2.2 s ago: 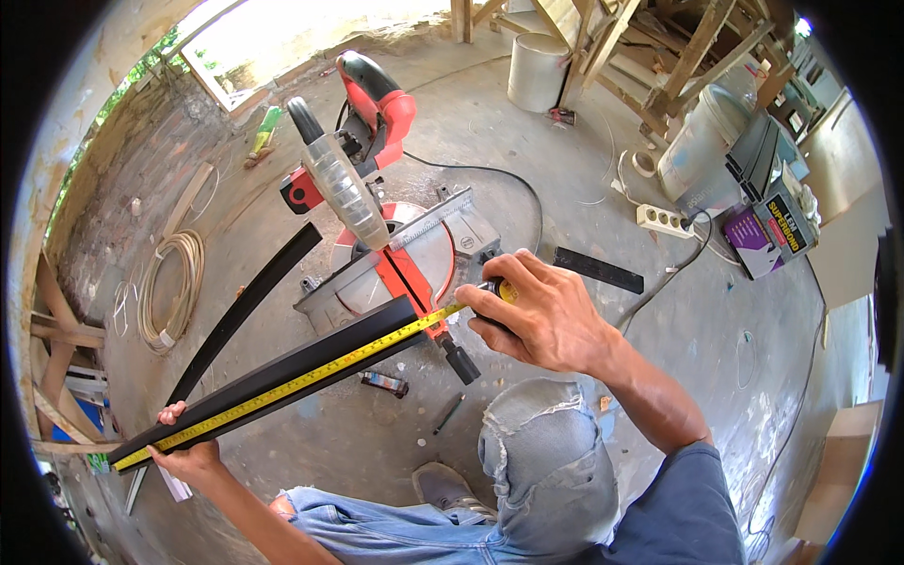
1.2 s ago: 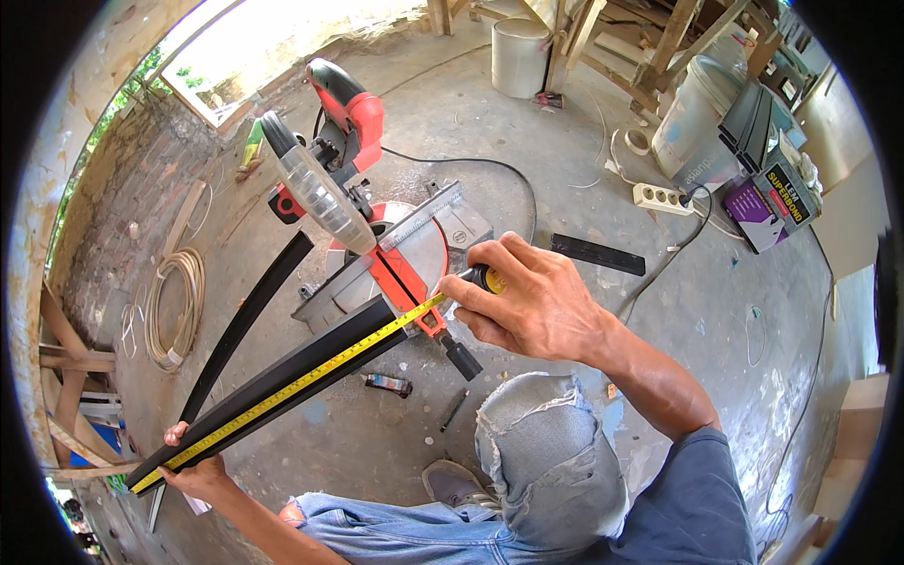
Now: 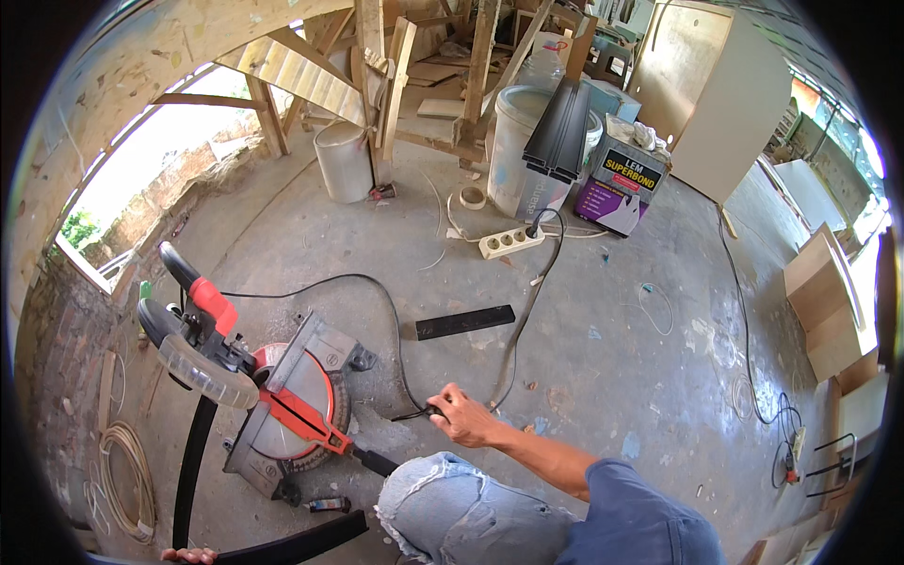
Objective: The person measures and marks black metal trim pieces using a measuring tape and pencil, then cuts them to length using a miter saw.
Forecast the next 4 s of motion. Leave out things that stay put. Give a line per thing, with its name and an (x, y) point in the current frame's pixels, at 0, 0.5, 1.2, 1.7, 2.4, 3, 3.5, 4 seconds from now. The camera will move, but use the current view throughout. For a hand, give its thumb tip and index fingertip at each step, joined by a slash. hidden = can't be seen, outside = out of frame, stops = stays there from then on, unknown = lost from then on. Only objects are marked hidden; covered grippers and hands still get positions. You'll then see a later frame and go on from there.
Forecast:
black metal trim piece: (268, 552) (259, 552) (222, 543) (560, 210) (573, 121) (558, 125) (555, 124) (534, 130)
black and yellow tape measure: (436, 411) (465, 408) stops
right hand: (435, 422)/(429, 399) (366, 419)/(364, 361) (355, 513)/(320, 477) (535, 281)/(563, 263) (564, 107)/(582, 114) (547, 114)/(565, 120) (548, 119)/(563, 118) (545, 71)/(553, 71)

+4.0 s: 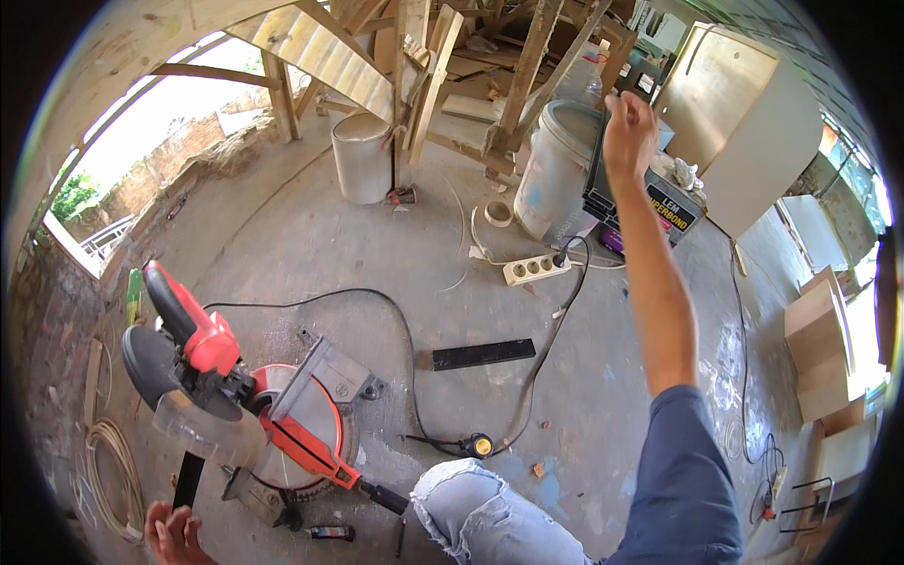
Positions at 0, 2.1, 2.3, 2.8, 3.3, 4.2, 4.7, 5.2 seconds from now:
long black metal trim piece: (186, 483) outside (259, 562) (269, 497) (261, 495) (288, 444) (290, 437) (291, 418)
left hand: (155, 526)/(154, 502) outside unknown
right hand: (614, 99)/(620, 100) (258, 554)/(249, 546) (302, 511)/(287, 507) (419, 310)/(404, 292) (428, 281)/(417, 257) (390, 300)/(371, 281) (396, 290)/(375, 271) (430, 347)/(423, 314)

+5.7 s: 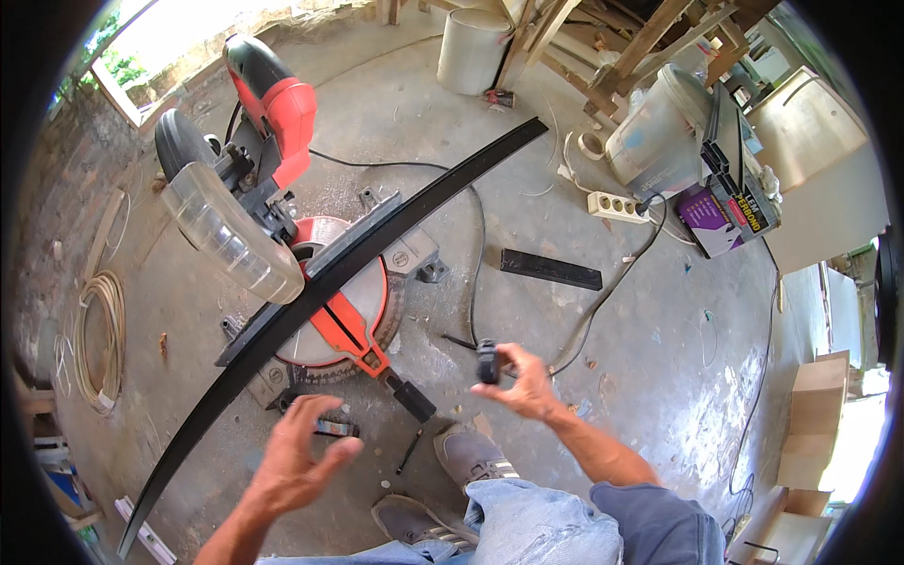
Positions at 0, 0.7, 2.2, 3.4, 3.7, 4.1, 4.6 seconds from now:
black and yellow tape measure: (489, 363) (318, 425) (216, 408) (225, 399) stops
dark pencil: (408, 452) (408, 452) (408, 452) (408, 464) (364, 401) (307, 299) (315, 294)
left hand: (351, 444)/(333, 408) (330, 441)/(310, 412) (227, 400)/(223, 402) (234, 397)/(231, 394) stops
right hand: (474, 396)/(487, 358) (320, 430)/(316, 410) (465, 171)/(457, 192) (420, 455)/(415, 449) (379, 434)/(377, 427) (304, 303)/(305, 301) (305, 310)/(306, 308)

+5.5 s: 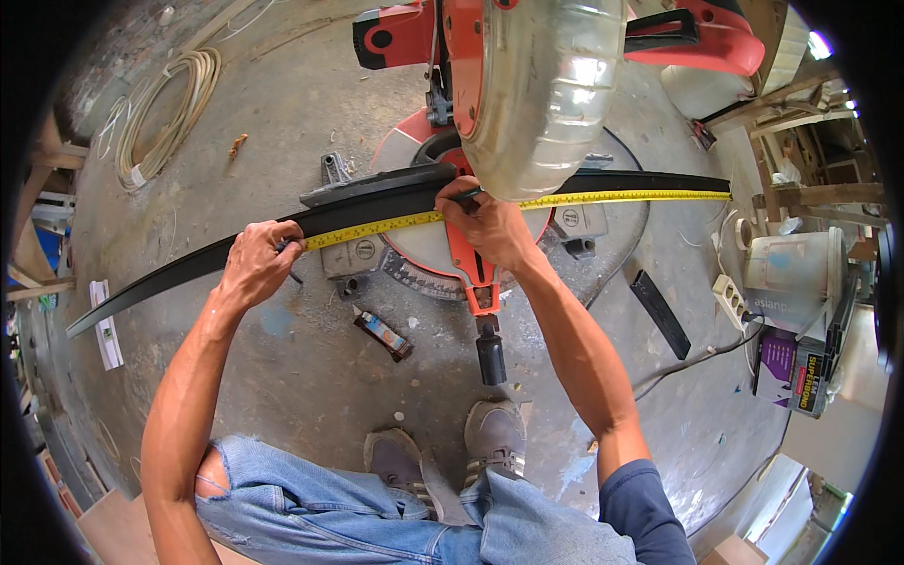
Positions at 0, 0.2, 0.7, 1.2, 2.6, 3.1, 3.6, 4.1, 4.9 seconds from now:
black and yellow tape measure: (285, 245) (285, 246) (285, 245) (284, 246) (274, 365) (307, 374) stops
dark pencil: (465, 195) (465, 195) (464, 195) (463, 196) (398, 399) stops
right hand: (443, 204)/(445, 204) (444, 205)/(445, 204) (446, 204)/(447, 202) (445, 205)/(447, 203) (399, 422)/(418, 413) (604, 219)/(597, 230) (608, 183)/(595, 189) (627, 185)/(612, 187) (630, 181)/(609, 181)

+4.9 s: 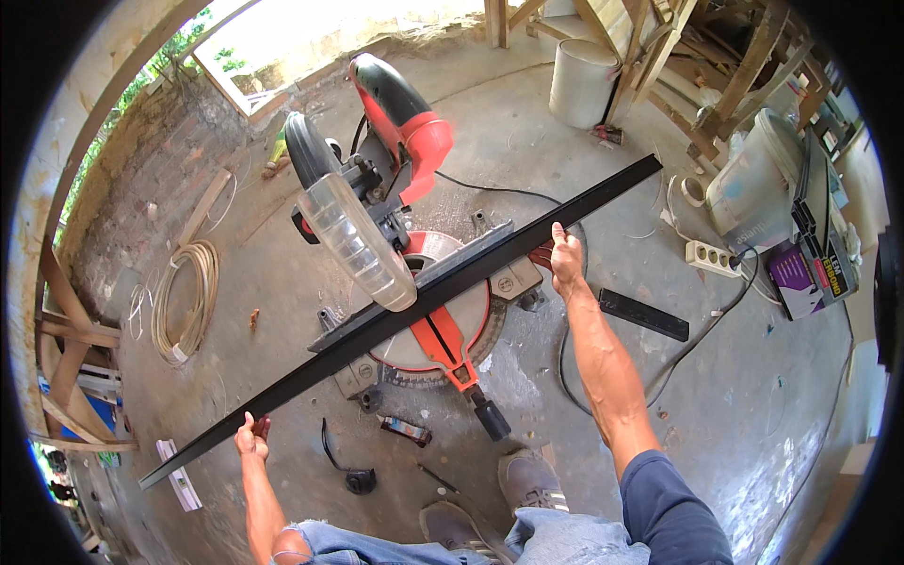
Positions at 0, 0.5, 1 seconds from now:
left hand: (242, 410)/(252, 413) (292, 387)/(279, 372) (388, 337)/(381, 322)
right hand: (555, 221)/(540, 231) (575, 218)/(568, 228) (363, 106)/(377, 114)

